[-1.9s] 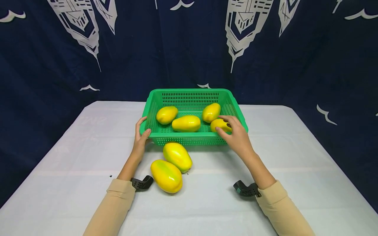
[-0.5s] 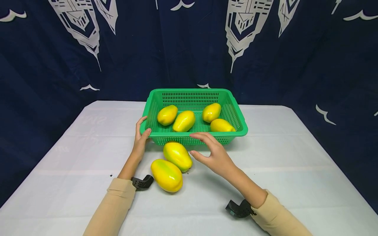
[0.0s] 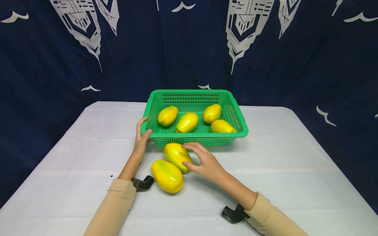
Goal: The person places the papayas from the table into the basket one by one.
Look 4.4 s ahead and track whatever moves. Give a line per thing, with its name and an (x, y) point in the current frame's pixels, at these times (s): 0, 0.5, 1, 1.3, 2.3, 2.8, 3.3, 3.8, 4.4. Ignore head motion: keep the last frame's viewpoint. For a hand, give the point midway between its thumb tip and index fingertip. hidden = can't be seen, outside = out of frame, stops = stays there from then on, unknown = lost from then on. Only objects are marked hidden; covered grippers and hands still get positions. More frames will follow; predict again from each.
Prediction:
yellow-green papaya: (178, 158) (178, 157) (179, 156) (179, 154) (177, 152) (178, 149) (184, 140) (198, 126) (213, 117)
right hand: (187, 155) (185, 158) (186, 160) (187, 157) (187, 154) (189, 151) (196, 143) (210, 130) (222, 121)

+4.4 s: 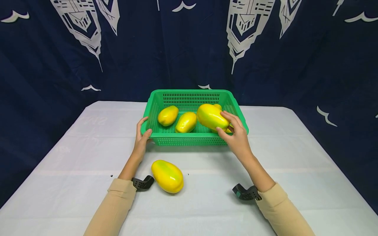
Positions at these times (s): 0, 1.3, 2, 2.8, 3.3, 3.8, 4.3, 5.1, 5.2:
yellow-green papaya: (213, 117) (205, 129) stops
right hand: (223, 121) (218, 124) (217, 123) (191, 146) (178, 162) (172, 173) (170, 180) (172, 176) (173, 175)

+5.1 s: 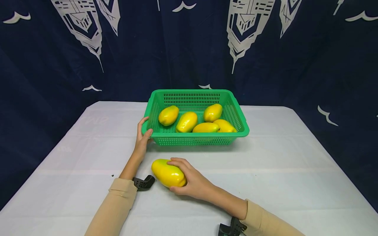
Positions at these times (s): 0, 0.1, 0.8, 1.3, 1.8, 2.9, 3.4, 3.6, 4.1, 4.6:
yellow-green papaya: (168, 174) (169, 172) (175, 159) (187, 143) (204, 128) (227, 116) (225, 118) (223, 120) (211, 122) (210, 119)
right hand: (173, 176) (173, 174) (180, 162) (192, 145) (209, 129) (232, 116) (230, 119) (228, 119) (222, 125) (226, 122)

